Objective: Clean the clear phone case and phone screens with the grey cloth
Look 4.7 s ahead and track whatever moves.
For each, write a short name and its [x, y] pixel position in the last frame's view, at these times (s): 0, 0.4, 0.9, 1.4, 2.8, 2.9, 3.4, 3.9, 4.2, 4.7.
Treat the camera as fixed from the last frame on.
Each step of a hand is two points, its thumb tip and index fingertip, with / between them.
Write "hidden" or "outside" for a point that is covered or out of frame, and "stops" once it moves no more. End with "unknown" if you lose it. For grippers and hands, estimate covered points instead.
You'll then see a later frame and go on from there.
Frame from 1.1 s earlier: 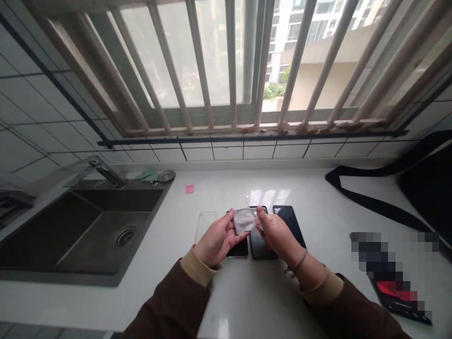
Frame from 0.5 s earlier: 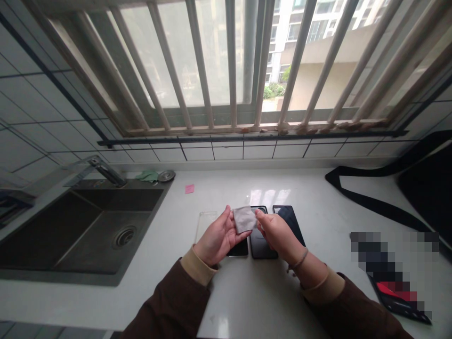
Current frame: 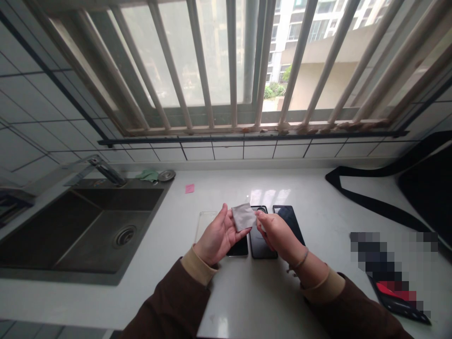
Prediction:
grey cloth: [243, 217] [239, 213] [237, 213] [239, 214] [239, 214] [239, 214] [240, 214] [226, 208] [228, 211] [230, 212]
small spray bottle: hidden [290, 216] [309, 248] [283, 234] hidden hidden hidden [268, 207] [273, 190] [268, 188]
left hand: [229, 203]/[250, 205] [225, 202]/[245, 202] [224, 202]/[242, 201] [224, 202]/[244, 202] [223, 202]/[245, 202] [223, 202]/[245, 202] [224, 202]/[246, 202] [224, 205]/[228, 200] [222, 205]/[229, 202] [225, 206]/[231, 203]
right hand: [256, 209]/[266, 235] [294, 197]/[287, 229] [342, 266]/[294, 255] [290, 232]/[281, 256] [249, 210]/[261, 232] [249, 211]/[261, 233] [254, 206]/[262, 230] [262, 196]/[263, 207] [265, 184]/[268, 188] [261, 188]/[264, 188]

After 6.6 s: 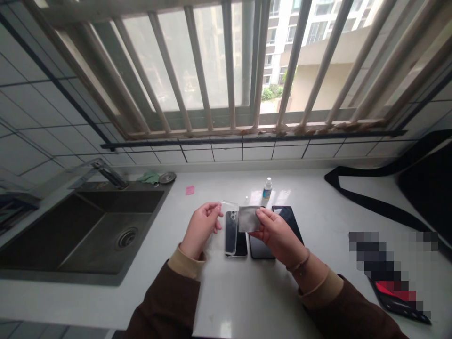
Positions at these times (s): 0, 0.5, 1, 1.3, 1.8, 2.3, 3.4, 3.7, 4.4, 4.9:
grey cloth: [248, 219] [250, 221] [269, 198] [239, 222] [238, 223] [225, 245] [236, 222] [232, 229] [232, 248] [258, 209]
clear phone case: [224, 229] [238, 236] [249, 238] [246, 240] [245, 239] [226, 226] [243, 240] [235, 233] [225, 227] [242, 263]
left hand: [222, 206]/[222, 207] [233, 207]/[248, 211] [232, 208]/[253, 210] [234, 211]/[254, 211] [233, 211]/[254, 211] [212, 203]/[233, 206] [229, 208]/[245, 207] [217, 206]/[234, 204] [204, 203]/[222, 199] [252, 227]/[259, 239]
right hand: [255, 210]/[250, 214] [257, 211]/[250, 212] [272, 206]/[266, 199] [251, 231]/[235, 218] [248, 232]/[233, 219] [236, 252]/[222, 253] [248, 230]/[231, 219] [245, 236]/[228, 230] [235, 244]/[229, 252] [263, 210]/[258, 213]

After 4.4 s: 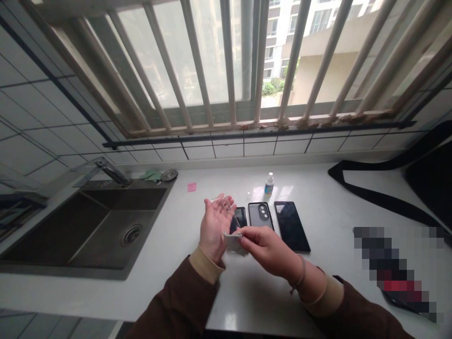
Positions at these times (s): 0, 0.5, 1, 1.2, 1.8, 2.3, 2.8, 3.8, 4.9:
grey cloth: [234, 243] [259, 204] [253, 214] [252, 212] [239, 225] [242, 224] [239, 231] [238, 232] [241, 223]
clear phone case: [227, 222] [243, 258] [236, 248] [234, 243] [220, 224] [218, 217] [215, 215] [210, 216] [238, 260]
left hand: [205, 199]/[223, 195] [253, 222]/[260, 234] [243, 213]/[248, 224] [240, 211]/[245, 218] [208, 203]/[214, 204] [215, 202]/[222, 193] [217, 205]/[212, 198] [207, 206]/[204, 197] [251, 222]/[265, 252]
right hand: [237, 240]/[231, 247] [264, 205]/[259, 209] [259, 209]/[249, 210] [257, 213]/[247, 206] [244, 229]/[234, 221] [247, 220]/[238, 222] [242, 222]/[239, 232] [243, 228]/[239, 235] [252, 226]/[240, 221]

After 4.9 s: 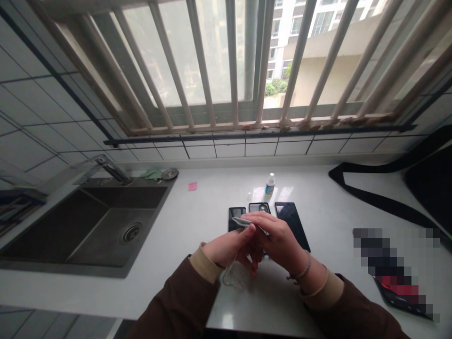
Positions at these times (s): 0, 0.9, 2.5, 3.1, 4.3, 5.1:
grey cloth: [243, 222] [233, 240] [268, 199] [240, 219] [246, 216] [268, 204]
clear phone case: [239, 259] hidden [236, 217] [239, 218] [239, 223] [237, 219]
right hand: [254, 226]/[242, 220] [247, 245]/[231, 240] [272, 205]/[265, 197] [252, 229]/[235, 218] [253, 228]/[238, 216] [277, 205]/[267, 198]

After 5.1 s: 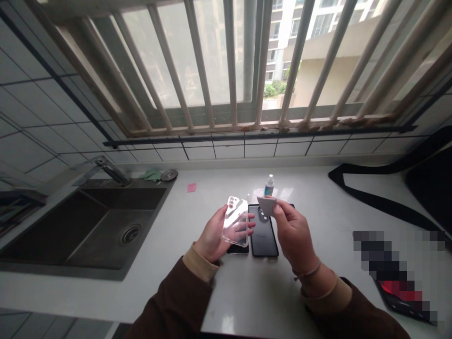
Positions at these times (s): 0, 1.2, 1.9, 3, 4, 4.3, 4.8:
grey cloth: [266, 205] [236, 228] [245, 216] [266, 203] [260, 202] [238, 232] [264, 223]
clear phone case: [236, 221] [236, 224] [241, 234] [239, 230] [235, 226] [234, 220] [222, 211]
left hand: [231, 205]/[246, 206] [234, 207]/[244, 205] [243, 212]/[264, 223] [238, 210]/[252, 210] [234, 207]/[250, 211] [228, 204]/[241, 202] [211, 195]/[221, 185]
right hand: [276, 207]/[266, 199] [248, 236]/[228, 227] [254, 227]/[239, 210] [272, 206]/[265, 199] [267, 211]/[258, 200] [250, 245]/[234, 237] [275, 217]/[263, 215]

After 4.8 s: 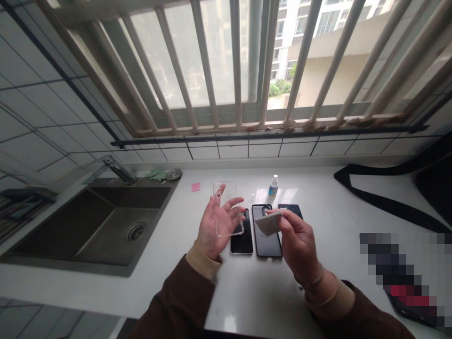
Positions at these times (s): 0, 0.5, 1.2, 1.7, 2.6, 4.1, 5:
grey cloth: [269, 223] [266, 227] [266, 227] [265, 226] [246, 252] [244, 266] hidden
clear phone case: [227, 210] [224, 207] [225, 207] [213, 209] [213, 211] [211, 219] [211, 219]
left hand: [216, 195]/[226, 185] [212, 194]/[222, 191] [216, 193]/[226, 193] [219, 208]/[206, 203] [222, 207]/[214, 199] [247, 217]/[242, 215] [223, 196]/[246, 207]
right hand: [280, 218]/[268, 215] [276, 218]/[264, 216] [275, 218]/[263, 216] [274, 217]/[262, 215] [249, 249]/[240, 248] [249, 262]/[252, 268] unknown

